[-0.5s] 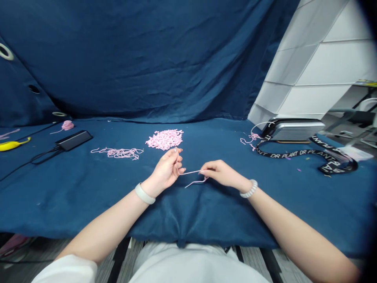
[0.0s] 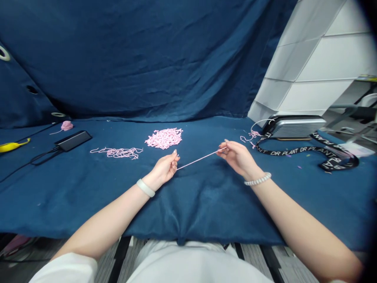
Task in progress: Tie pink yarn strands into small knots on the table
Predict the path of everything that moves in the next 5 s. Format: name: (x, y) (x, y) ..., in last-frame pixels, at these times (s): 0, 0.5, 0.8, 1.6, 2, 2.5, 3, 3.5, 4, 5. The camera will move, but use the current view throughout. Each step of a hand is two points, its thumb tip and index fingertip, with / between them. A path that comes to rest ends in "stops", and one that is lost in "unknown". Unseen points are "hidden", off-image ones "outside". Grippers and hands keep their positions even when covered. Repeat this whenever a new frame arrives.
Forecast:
pink yarn strand: (199, 160) (199, 169) (201, 170) (195, 182) (192, 181) (193, 181) (196, 184) (195, 187) (194, 186) (191, 177)
left hand: (177, 151)/(177, 157) (183, 158)/(184, 154) (187, 162)/(189, 154) (193, 166)/(194, 167) (193, 165)/(194, 167) (195, 166)/(195, 166) (193, 164)/(193, 164) (196, 168)/(197, 170) (198, 173)/(200, 174) (193, 163)/(192, 167)
right hand: (225, 142)/(224, 146) (222, 146)/(225, 155) (216, 151)/(215, 156) (199, 168)/(198, 165) (196, 172)/(197, 166) (195, 171)/(194, 168) (199, 165)/(199, 170) (197, 170)/(200, 176) (195, 177)/(199, 181) (192, 177)/(191, 184)

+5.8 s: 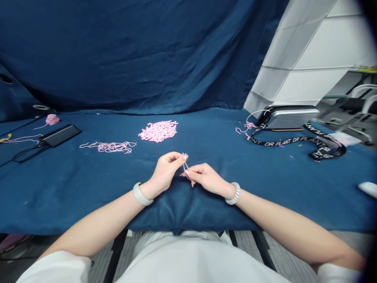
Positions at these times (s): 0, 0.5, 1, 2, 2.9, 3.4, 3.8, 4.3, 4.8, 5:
pink yarn strand: (186, 168) (186, 163) (182, 164) (184, 163) (189, 169) (192, 175) (191, 174) (191, 174) (187, 174) (187, 174)
left hand: (188, 156)/(185, 161) (187, 156)/(185, 158) (178, 150)/(177, 155) (181, 153)/(179, 159) (182, 152)/(180, 156) (190, 158)/(188, 163) (191, 160)/(189, 165) (194, 163)/(191, 168) stops
right hand: (185, 172)/(184, 181) (184, 169)/(183, 174) (184, 172)/(184, 178) (192, 166)/(186, 162) (198, 161)/(199, 165) (197, 169)/(196, 169) (197, 162)/(194, 158) (196, 159)/(196, 153) (196, 155)/(193, 158) (192, 162)/(187, 161)

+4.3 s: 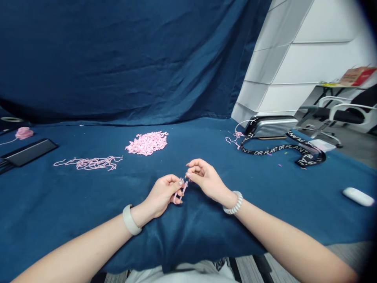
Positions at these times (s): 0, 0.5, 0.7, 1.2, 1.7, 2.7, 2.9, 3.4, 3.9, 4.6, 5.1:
pink yarn strand: (181, 193) (177, 193) (177, 194) (177, 195) (176, 196) (177, 197) (177, 195) (177, 195) (169, 180) (178, 188) (182, 190)
left hand: (185, 180)/(182, 185) (183, 178)/(180, 183) (184, 180)/(182, 186) (187, 183)/(185, 189) (185, 181)/(186, 188) (188, 182)/(186, 189) (186, 181)/(185, 188) (185, 180)/(185, 188) (169, 167)/(168, 168) (176, 174)/(175, 178) (183, 182)/(182, 186)
right hand: (186, 175)/(187, 168) (187, 171)/(184, 173) (183, 180)/(177, 178) (182, 177)/(185, 185) (183, 178)/(177, 181) (182, 177)/(183, 184) (185, 172)/(180, 176) (182, 178)/(183, 183) (173, 193)/(170, 183) (184, 178)/(191, 189) (183, 181)/(189, 186)

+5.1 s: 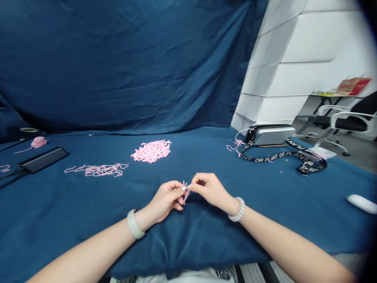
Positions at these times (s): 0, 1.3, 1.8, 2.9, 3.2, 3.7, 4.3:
pink yarn strand: (186, 195) (189, 202) (183, 195) (182, 191) (185, 193) (183, 195) (183, 197)
left hand: (187, 187)/(186, 191) (190, 188)/(189, 197) (180, 180)/(179, 182) (180, 179)/(178, 182) (186, 185)/(185, 190) (187, 185)/(184, 193) (189, 190)/(185, 197)
right hand: (187, 185)/(193, 191) (188, 181)/(190, 188) (184, 190)/(182, 190) (189, 183)/(192, 191) (189, 184)/(192, 187) (188, 183)/(189, 187) (186, 185)/(186, 189)

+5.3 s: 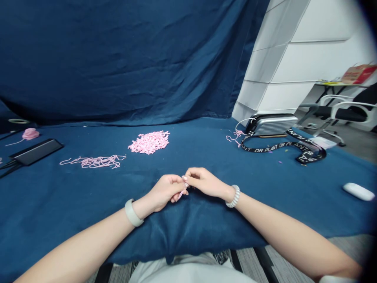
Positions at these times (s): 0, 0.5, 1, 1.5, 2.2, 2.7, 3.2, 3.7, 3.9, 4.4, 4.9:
pink yarn strand: (183, 190) (185, 188) (186, 186) (184, 193) (186, 190) (185, 189) (185, 193) (190, 183) (188, 181) (188, 180) (188, 174)
right hand: (184, 179)/(187, 184) (184, 177)/(189, 182) (185, 173)/(189, 181) (183, 179)/(191, 192) (187, 175)/(191, 183) (189, 166)/(190, 176) (185, 177)/(192, 185) (187, 175)/(199, 184) (187, 173)/(195, 183) (187, 173)/(194, 181) (192, 164)/(198, 174)

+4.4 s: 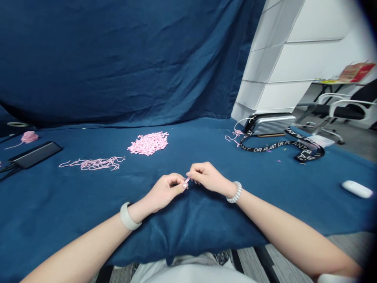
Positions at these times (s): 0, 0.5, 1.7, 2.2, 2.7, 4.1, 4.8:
left hand: (188, 183)/(185, 190) (183, 180)/(184, 186) (182, 174)/(180, 176) (187, 178)/(184, 180) (183, 174)/(183, 177) (186, 182)/(183, 184) (184, 177)/(180, 180)
right hand: (186, 173)/(193, 181) (191, 164)/(197, 174) (184, 172)/(190, 181) (186, 173)/(189, 179) (187, 172)/(190, 179) (182, 178)/(186, 189) (184, 178)/(186, 183)

